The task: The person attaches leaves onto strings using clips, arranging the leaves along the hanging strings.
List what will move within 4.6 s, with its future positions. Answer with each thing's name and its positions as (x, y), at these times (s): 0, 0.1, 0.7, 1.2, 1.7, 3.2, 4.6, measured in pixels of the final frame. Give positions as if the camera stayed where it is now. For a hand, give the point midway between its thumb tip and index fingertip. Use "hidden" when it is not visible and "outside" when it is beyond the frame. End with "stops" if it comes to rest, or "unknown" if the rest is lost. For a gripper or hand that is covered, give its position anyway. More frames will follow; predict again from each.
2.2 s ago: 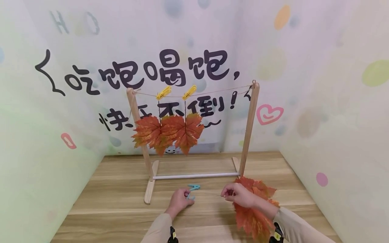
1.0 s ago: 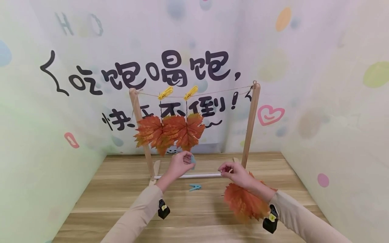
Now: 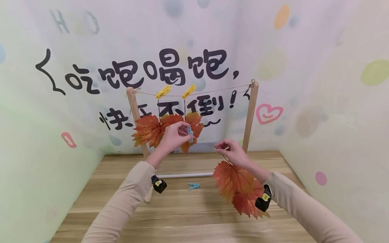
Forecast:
orange-red maple leaf: (233, 180) (232, 177) (228, 162) (225, 153) (221, 144) (213, 135) (213, 133)
light blue clothespin: (190, 134) (191, 130) (195, 116) (198, 100) (200, 86) (204, 85) (208, 87)
left hand: (191, 132) (191, 129) (194, 114) (196, 98) (197, 84) (199, 83) (204, 82)
right hand: (215, 149) (215, 146) (216, 131) (217, 121) (214, 113) (212, 101) (212, 101)

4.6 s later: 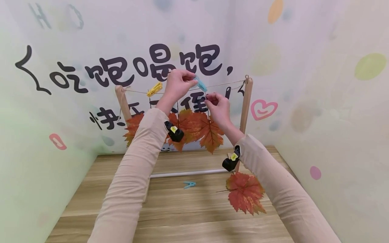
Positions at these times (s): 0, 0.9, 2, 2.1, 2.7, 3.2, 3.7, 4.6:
left hand: (196, 79) (195, 80) (196, 82) (196, 83) (193, 80) (191, 78) (189, 86) (193, 132)
right hand: (205, 99) (205, 98) (203, 103) (203, 103) (210, 107) (217, 119) (221, 133) (226, 174)

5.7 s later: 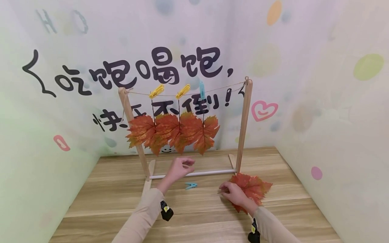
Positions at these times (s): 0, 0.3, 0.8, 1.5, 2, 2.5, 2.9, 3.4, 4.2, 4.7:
orange-red maple leaf: (249, 191) (249, 191) (249, 193) (249, 197) (250, 199) (249, 204) (251, 197) (248, 189) (238, 172) (237, 153)
light blue clothespin: (191, 186) (191, 186) (191, 186) (191, 185) (191, 188) (189, 184) (187, 175) (191, 159) (191, 139) (195, 117)
left hand: (194, 165) (192, 171) (186, 180) (186, 186) (188, 187) (187, 183) (184, 175) (187, 158) (186, 139) (190, 116)
right hand: (220, 191) (219, 193) (220, 196) (219, 199) (219, 200) (219, 198) (222, 186) (222, 167) (224, 140) (230, 118)

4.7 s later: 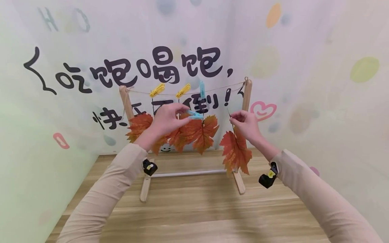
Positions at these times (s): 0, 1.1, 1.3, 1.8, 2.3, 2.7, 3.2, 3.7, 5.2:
orange-red maple leaf: (236, 151) (227, 126) stops
light blue clothespin: (195, 115) (210, 75) (212, 77) (217, 82) (219, 82) (221, 84) stops
left hand: (190, 115) (204, 75) (207, 75) (213, 78) (213, 76) (215, 78) (214, 80) (215, 81) (196, 105)
right hand: (229, 118) (225, 93) (225, 92) (226, 95) (226, 95) (226, 95) (225, 95) (225, 96) (229, 122)

